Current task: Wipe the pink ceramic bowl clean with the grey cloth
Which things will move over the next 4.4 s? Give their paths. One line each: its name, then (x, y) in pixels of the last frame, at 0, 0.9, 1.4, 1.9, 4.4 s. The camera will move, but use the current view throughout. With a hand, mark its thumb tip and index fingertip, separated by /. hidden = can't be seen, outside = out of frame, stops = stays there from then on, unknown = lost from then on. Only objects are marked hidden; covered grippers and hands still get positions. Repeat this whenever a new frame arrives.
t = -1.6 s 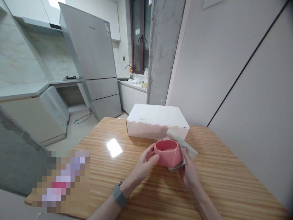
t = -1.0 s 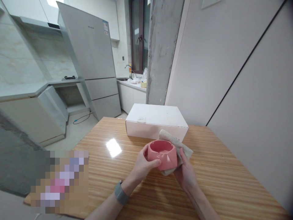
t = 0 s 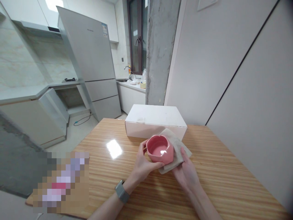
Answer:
pink ceramic bowl: (160, 151) (157, 150) (152, 148) (156, 151) (197, 154)
grey cloth: (176, 150) (170, 151) (175, 153) (171, 154) (205, 200)
left hand: (164, 163)/(151, 140) (158, 156)/(155, 144) (143, 142)/(156, 144) (153, 151)/(158, 146) (209, 171)/(196, 143)
right hand: (180, 146)/(172, 142) (169, 153)/(162, 150) (183, 149)/(178, 148) (174, 147)/(163, 145) (215, 192)/(221, 189)

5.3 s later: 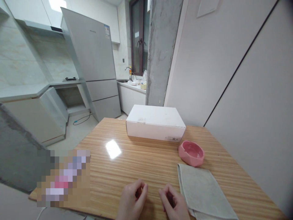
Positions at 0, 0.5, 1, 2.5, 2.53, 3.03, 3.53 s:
left hand: (147, 184)/(144, 198) (148, 185)/(146, 198) (149, 187)/(146, 199) (149, 190)/(149, 197) stops

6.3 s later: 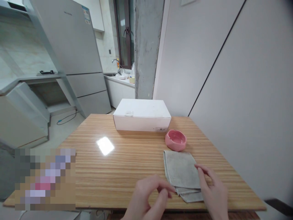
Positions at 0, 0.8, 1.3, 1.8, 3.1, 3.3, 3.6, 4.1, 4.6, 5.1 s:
pink ceramic bowl: (176, 141) (178, 140) (116, 138) (98, 133) (96, 135) stops
grey cloth: (183, 174) (183, 174) (183, 174) (183, 174) (181, 176) (184, 179) (186, 190) (184, 193) stops
left hand: (167, 185)/(174, 185) (187, 146)/(175, 130) (122, 140)/(110, 128) (105, 134)/(91, 125) (178, 189)/(170, 182) (168, 190)/(169, 188) (151, 173)/(152, 175) (155, 175)/(158, 176) (161, 187)/(158, 184) (160, 168)/(157, 169)
right hand: (199, 168)/(196, 166) (203, 179)/(206, 176) unknown

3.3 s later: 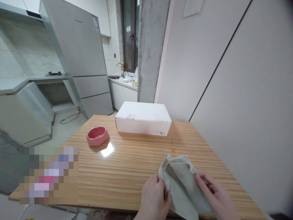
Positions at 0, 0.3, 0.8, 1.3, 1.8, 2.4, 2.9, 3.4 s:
grey cloth: (182, 185) (183, 196) (183, 198) (185, 200) (184, 198) (185, 196) (167, 177) (167, 176)
left hand: (166, 194)/(167, 193) (150, 177)/(150, 178) (154, 179)/(156, 180) (159, 191)/(156, 188) (158, 171)/(155, 173) (146, 174)/(142, 176) (142, 151)/(141, 149) (140, 181)/(141, 170)
right hand: (194, 177)/(190, 178) (209, 181)/(204, 172) (199, 185)/(204, 189) (203, 190)/(209, 194) (206, 183)/(209, 190) (224, 192)/(225, 194) (189, 157)/(190, 156) (165, 187)/(162, 170)

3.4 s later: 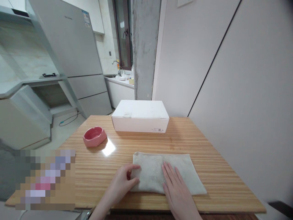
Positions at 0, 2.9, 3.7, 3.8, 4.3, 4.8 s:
grey cloth: (165, 174) (72, 171) stops
left hand: (138, 180)/(139, 168) (103, 182)/(107, 162) (145, 174)/(145, 186) stops
right hand: (164, 184)/(161, 167) (172, 185)/(170, 179) (146, 179)/(143, 184) stops

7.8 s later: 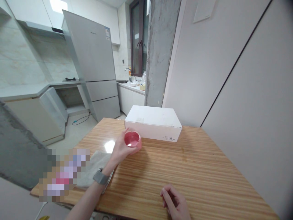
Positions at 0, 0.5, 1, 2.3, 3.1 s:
pink ceramic bowl: (133, 141) (155, 145) (153, 146) (153, 146) (158, 146)
grey cloth: (95, 170) (95, 170) (95, 170) (167, 183) (177, 141)
left hand: (138, 147)/(129, 128) (160, 151)/(152, 131) (147, 156)/(142, 143) (157, 183)/(157, 169) (163, 159)/(154, 135)
right hand: (163, 189)/(161, 200) (164, 189)/(162, 199) (164, 188)/(161, 198) (170, 173)/(163, 173) (175, 144)/(173, 140)

